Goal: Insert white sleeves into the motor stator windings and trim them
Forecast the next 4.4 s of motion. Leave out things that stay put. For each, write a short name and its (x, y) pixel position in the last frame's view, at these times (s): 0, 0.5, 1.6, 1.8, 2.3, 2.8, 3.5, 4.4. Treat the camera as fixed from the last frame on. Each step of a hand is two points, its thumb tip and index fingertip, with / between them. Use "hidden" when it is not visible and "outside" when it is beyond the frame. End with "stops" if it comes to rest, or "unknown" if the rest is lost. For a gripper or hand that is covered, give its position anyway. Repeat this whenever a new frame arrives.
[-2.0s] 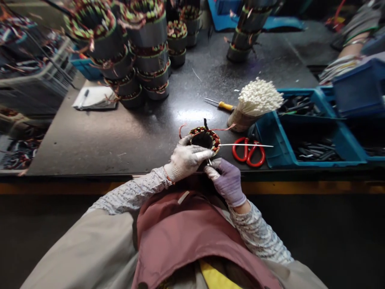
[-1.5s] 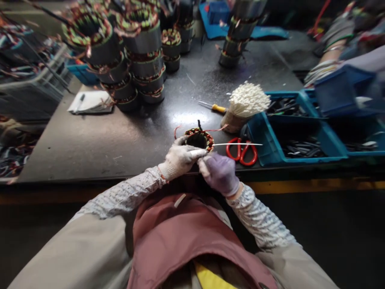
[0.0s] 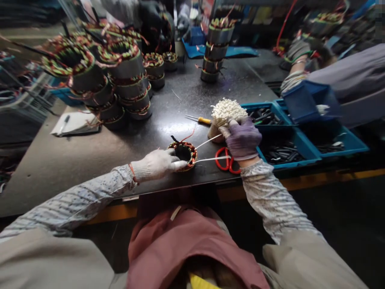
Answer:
red-handled scissors: (227, 159) (227, 159) (227, 159) (227, 159) (227, 159) (227, 159) (227, 159) (227, 171)
thin white sleeve: (211, 159) (215, 153) (216, 143) (216, 142) (215, 145) (215, 144) (215, 145) (213, 153)
thin white sleeve: hidden (246, 113) (191, 186) (188, 170) (190, 174) (193, 170) (190, 174) hidden
left hand: (176, 166)/(187, 166) (179, 174)/(193, 165) (185, 171)/(190, 160) (185, 170)/(191, 154) (188, 167)/(192, 166) (187, 168)/(192, 167) (188, 166)/(191, 158) (179, 177)/(181, 167)
right hand: (223, 128)/(228, 125) (256, 97)/(251, 102) (201, 210)/(197, 204) (192, 188)/(191, 183) (190, 176)/(189, 176) (188, 172)/(190, 177) (193, 183)/(197, 185) (229, 178)/(236, 160)

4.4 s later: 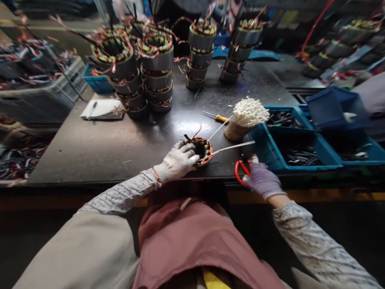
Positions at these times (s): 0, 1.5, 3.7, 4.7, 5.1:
wound motor stator: (199, 152) (196, 154) (130, 124) stops
wound motor stator: (202, 35) (202, 35) (197, 67) (192, 150) (193, 150)
wound motor stator: (201, 53) (201, 53) (193, 89) (187, 90) (187, 90)
stack of motor stators: (197, 71) (197, 71) (191, 107) (186, 112) (186, 112)
red-handled scissors: (243, 167) (224, 163) (217, 146) stops
thin white sleeve: hidden hidden hidden (275, 114) (251, 136)
left hand: (197, 167)/(200, 158) (194, 168)/(198, 160) (202, 84)/(194, 70) (189, 167)/(199, 154) (191, 165)/(197, 148)
right hand: (243, 174)/(252, 158) (218, 160)/(215, 150) unknown

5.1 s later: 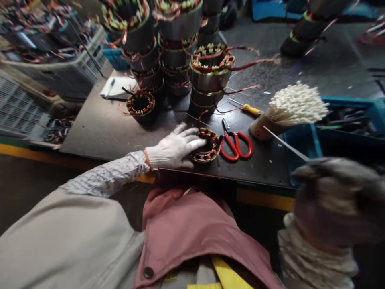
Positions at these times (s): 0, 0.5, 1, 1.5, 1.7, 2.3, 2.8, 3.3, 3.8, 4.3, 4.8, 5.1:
thin white sleeve: (286, 144) (212, 182) (210, 159) (209, 163) (209, 163) (208, 163) (212, 167) (217, 148) (244, 147) (247, 150) (250, 146) (252, 141)
thin white sleeve: hidden hidden hidden hidden hidden hidden hidden hidden hidden (343, 111) (249, 157) (211, 175)
left hand: (198, 161)/(210, 144) (204, 162)/(209, 157) (204, 159)/(208, 139) (209, 158)/(215, 157) (209, 158)/(215, 159) (209, 158)/(215, 157) (206, 163)/(214, 147) (203, 164)/(214, 150) (198, 151)/(215, 150) (194, 150)/(208, 151) (203, 154)/(212, 152) (207, 158)/(213, 149)
right hand: (315, 170)/(320, 169) (224, 218)/(221, 214) (208, 173)/(208, 168) (208, 166)/(208, 167) (207, 161)/(208, 163) (208, 165)/(208, 167) (216, 172)/(215, 174) (241, 137)/(229, 140) (293, 125)/(304, 120) (376, 109)/(351, 113) unknown

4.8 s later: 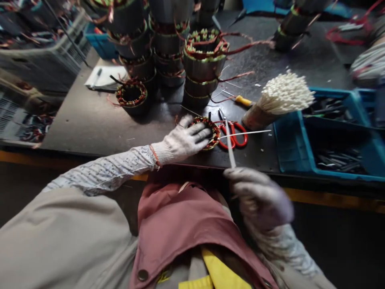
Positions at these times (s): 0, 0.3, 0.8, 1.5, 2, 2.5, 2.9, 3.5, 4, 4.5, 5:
thin white sleeve: (245, 133) (247, 128) (246, 129) (247, 129) (248, 127) (244, 127) (242, 127) (243, 110) (241, 97) stops
thin white sleeve: (244, 143) (208, 164) (211, 160) (208, 152) (213, 154) (217, 155) (221, 156) (242, 144) (247, 132) stops
thin white sleeve: hidden hidden hidden hidden hidden hidden hidden (233, 146) (207, 167) (213, 163) (211, 162)
left hand: (199, 145)/(208, 142) (203, 149)/(209, 140) (202, 148)/(210, 138) (209, 144)/(211, 145) (208, 144)/(210, 144) (191, 141)/(203, 141) (188, 149)/(202, 144) (196, 146)/(205, 144) (205, 148)/(211, 140) stops

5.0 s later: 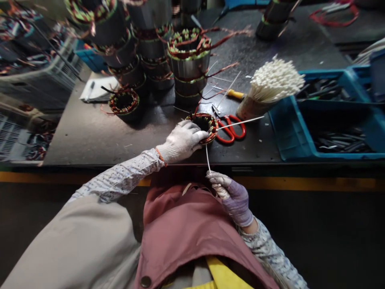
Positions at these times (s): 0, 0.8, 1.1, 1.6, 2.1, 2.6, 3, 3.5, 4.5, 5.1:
thin white sleeve: (208, 158) (209, 159) (207, 155) (205, 158) (205, 157) (206, 157) (207, 157) (206, 141) hidden hidden
left hand: (202, 145)/(207, 136) (201, 144)/(207, 133) (201, 144)/(207, 132) (201, 143)/(207, 132) (201, 143)/(207, 132) (202, 143)/(207, 133) (202, 143)/(207, 133) (199, 139)/(202, 122) (202, 141)/(208, 139) (198, 147)/(201, 143)
right hand: (214, 181)/(209, 177) (218, 184)/(214, 179) (214, 178)/(210, 174) (213, 182)/(208, 177) (212, 182)/(208, 177) (212, 180)/(208, 176) (213, 178)/(210, 172) (206, 147)/(206, 144) (202, 144)/(205, 146) unknown

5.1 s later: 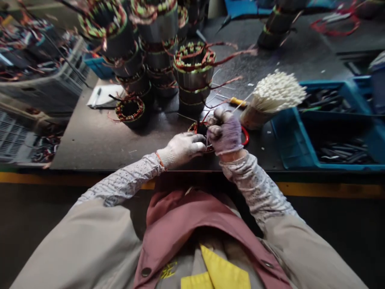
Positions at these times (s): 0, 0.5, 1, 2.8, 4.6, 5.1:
wound motor stator: (202, 136) (204, 140) (199, 143) (119, 97) (118, 103) (118, 103)
wound motor stator: (194, 66) (194, 66) (194, 66) (194, 66) (200, 140) (205, 139)
red-handled scissors: (245, 136) (227, 135) (235, 175) (237, 161) (235, 151) (235, 151)
thin white sleeve: (235, 103) (234, 108) (226, 109) hidden hidden hidden
thin white sleeve: (243, 138) (241, 142) (235, 140) hidden hidden hidden
thin white sleeve: hidden hidden hidden hidden (241, 140) (223, 171)
left hand: (203, 156)/(205, 152) (199, 158)/(205, 146) (198, 160)/(201, 148) (129, 116)/(125, 91) (195, 158)/(198, 151) (199, 159)/(208, 141)

